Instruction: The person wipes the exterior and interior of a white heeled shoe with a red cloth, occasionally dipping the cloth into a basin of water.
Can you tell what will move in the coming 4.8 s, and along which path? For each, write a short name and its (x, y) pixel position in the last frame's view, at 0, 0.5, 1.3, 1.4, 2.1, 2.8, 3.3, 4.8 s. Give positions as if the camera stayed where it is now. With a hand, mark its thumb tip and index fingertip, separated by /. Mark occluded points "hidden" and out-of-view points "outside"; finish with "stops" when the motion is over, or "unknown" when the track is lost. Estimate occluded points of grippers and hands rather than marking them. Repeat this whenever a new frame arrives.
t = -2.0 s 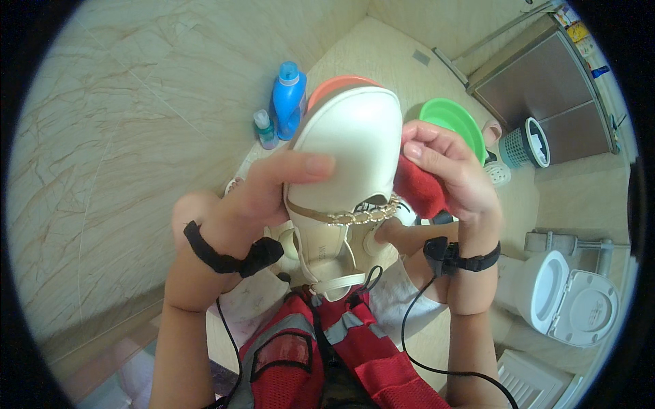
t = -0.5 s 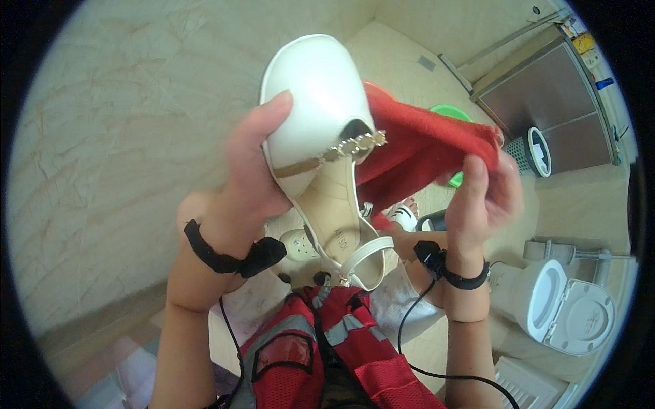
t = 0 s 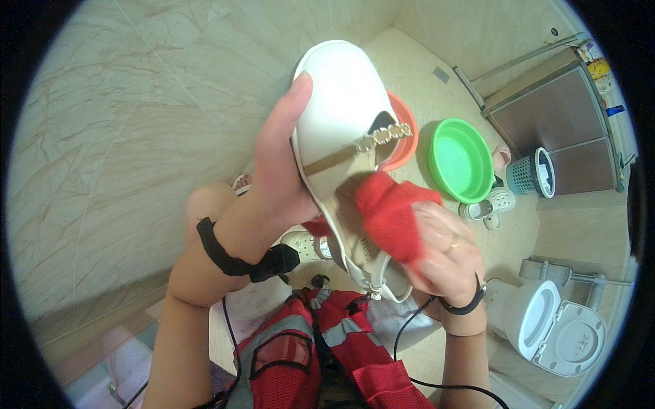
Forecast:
white heeled shoe with gold chain: (346, 164) (393, 154) (430, 160) (435, 164) (390, 187) (364, 199) (350, 203) (365, 190)
red cloth: (392, 213) hidden hidden hidden (447, 205) (418, 196) (386, 204) (412, 188)
left hand: (301, 71)/(369, 83) (339, 110)/(398, 96) (438, 152)/(450, 131) (441, 161)/(453, 131) (371, 102)/(434, 131) (361, 100)/(403, 133) (353, 97)/(384, 131) (352, 66)/(405, 100)
right hand: (405, 260)/(407, 233) (374, 222)/(366, 205) (386, 225)/(373, 204) (386, 231)/(372, 211) (381, 250)/(370, 214) (379, 263)/(358, 213) (379, 268)/(337, 214) (449, 176)/(436, 161)

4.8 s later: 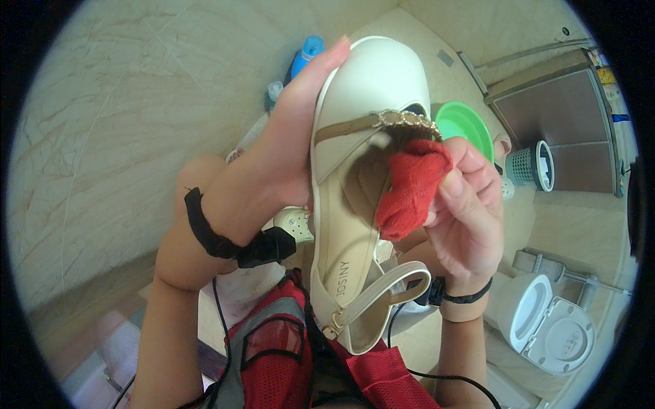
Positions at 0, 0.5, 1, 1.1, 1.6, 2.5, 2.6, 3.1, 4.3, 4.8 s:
white heeled shoe with gold chain: (360, 184) (360, 189) (357, 199) (352, 202) (388, 221) (364, 219) (357, 215) (386, 220) (347, 216) (342, 213)
red cloth: (411, 187) (415, 205) (416, 227) (413, 228) (438, 183) (420, 168) (415, 164) (431, 163) (411, 172) (407, 176)
left hand: (350, 47)/(408, 87) (346, 51)/(407, 90) (337, 57)/(398, 95) (337, 60)/(396, 97) (319, 69)/(365, 81) (312, 58)/(383, 70) (316, 68)/(382, 82) (324, 69)/(386, 79) (322, 69)/(382, 82) (330, 67)/(387, 76)
right hand: (453, 178)/(441, 160) (452, 201)/(443, 180) (451, 222)/(447, 199) (449, 222)/(444, 199) (460, 176)/(450, 162) (453, 160)/(452, 144) (449, 151)/(448, 136) (445, 137)/(438, 131) (428, 154)/(418, 150) (425, 155)/(415, 151)

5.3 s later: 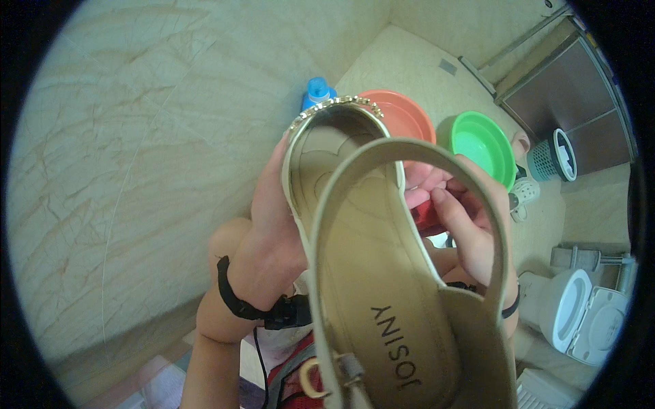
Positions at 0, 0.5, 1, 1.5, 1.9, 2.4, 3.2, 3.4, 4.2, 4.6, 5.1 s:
white heeled shoe with gold chain: (377, 261) (400, 247) (406, 228) (405, 220) (405, 218) (399, 220) (411, 217) (407, 217) (382, 255) (386, 248) (381, 249)
red cloth: (428, 217) (428, 198) (397, 219) (372, 236) (372, 235) (396, 213) (439, 170) (447, 175) (440, 173) (418, 150) (471, 142)
left hand: (299, 125)/(354, 124) (309, 127)/(369, 119) (312, 129)/(372, 115) (303, 127)/(364, 115) (300, 127)/(369, 114) (298, 124)/(362, 109) (302, 125)/(370, 114) (302, 121)/(373, 112) (330, 121)/(410, 136) (320, 119)/(390, 127) (309, 127)/(367, 128)
right hand: (440, 191)/(429, 190) (435, 187)/(426, 187) (438, 186)/(428, 182) (432, 186)/(424, 182) (432, 188)/(425, 183) (425, 186)/(417, 182) (444, 170)/(441, 159) (461, 155)/(458, 146) (458, 151)/(454, 137) (411, 195)/(421, 163) (520, 142)/(503, 113)

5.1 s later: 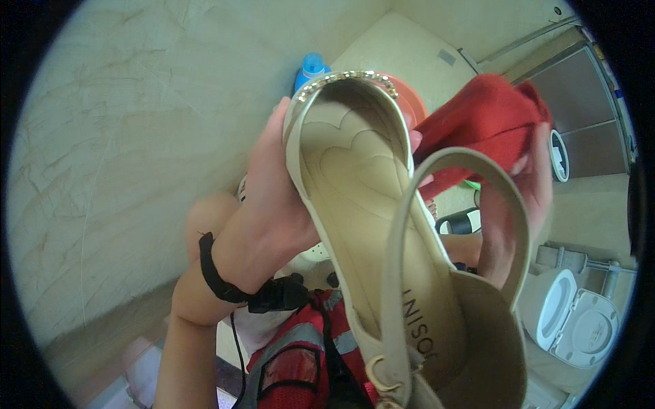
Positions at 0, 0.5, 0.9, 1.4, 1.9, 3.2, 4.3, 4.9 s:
white heeled shoe with gold chain: (381, 235) (398, 239) (363, 207) (399, 175) (391, 181) (362, 210) (394, 216) (404, 218)
red cloth: (481, 128) (495, 123) (373, 162) (435, 149) hidden (405, 195) (461, 157) (453, 155)
left hand: (305, 96)/(372, 100) (306, 105)/(360, 103) (305, 90)/(377, 102) (333, 86)/(412, 99) (336, 126)/(400, 119) (292, 70)/(365, 86) (317, 86)/(364, 84) (319, 97)/(377, 95)
right hand: (533, 133)/(517, 102) (526, 158)/(504, 132) (384, 221)/(381, 200) (381, 215)/(368, 185) (377, 246)/(360, 219) (426, 195)/(402, 179) (475, 171)/(444, 125) (482, 171)/(451, 130)

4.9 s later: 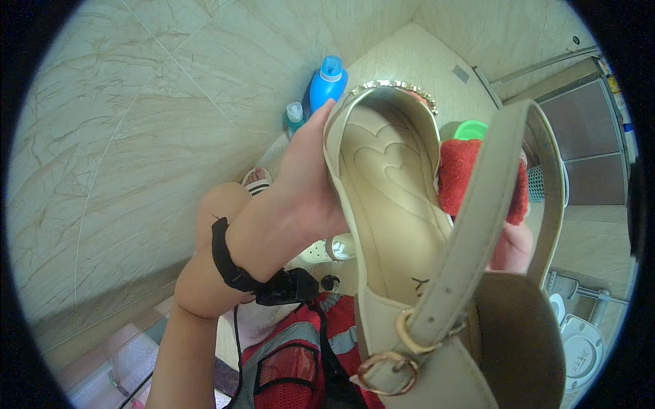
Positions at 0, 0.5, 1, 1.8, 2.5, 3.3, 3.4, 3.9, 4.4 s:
white heeled shoe with gold chain: (420, 240) (422, 233) (419, 235) (414, 240) (402, 233) (408, 200) (409, 196) (413, 193) (418, 189)
red cloth: (476, 181) (498, 200) (491, 216) (485, 240) hidden hidden hidden hidden hidden
left hand: (345, 101)/(408, 109) (345, 96)/(410, 103) (332, 103)/(404, 107) (340, 104)/(419, 123) (332, 101)/(409, 120) (349, 85)/(424, 106) (351, 82)/(423, 104) (354, 78)/(429, 105) (342, 73)/(436, 111)
right hand: (503, 201)/(476, 155) (513, 246)/(495, 159) (490, 291)/(460, 208) (448, 361)/(429, 271) (463, 226)/(435, 196) (411, 218)/(414, 194) (412, 216)/(414, 193) (413, 218)/(417, 201) (417, 222)/(426, 213)

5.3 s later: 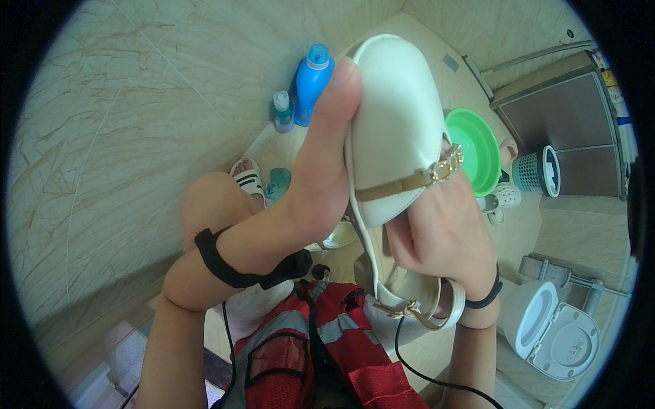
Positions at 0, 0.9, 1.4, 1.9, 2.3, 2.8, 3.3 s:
white heeled shoe with gold chain: (397, 174) (388, 188) (383, 215) (381, 217) (380, 216) (372, 216) (354, 204)
red cloth: hidden hidden (422, 202) (425, 203) (424, 198) (420, 201) (405, 164)
left hand: (329, 56)/(427, 98) (341, 64)/(408, 89) (325, 64)/(409, 98) (321, 64)/(400, 91) (317, 60)/(396, 86) (314, 62)/(396, 90) (297, 62)/(361, 79)
right hand: (395, 211)/(406, 197) (402, 197)/(398, 163) (465, 170)/(465, 157) (469, 180)/(473, 160) (463, 187)/(479, 159) (461, 197)/(469, 156) (472, 83)/(452, 75)

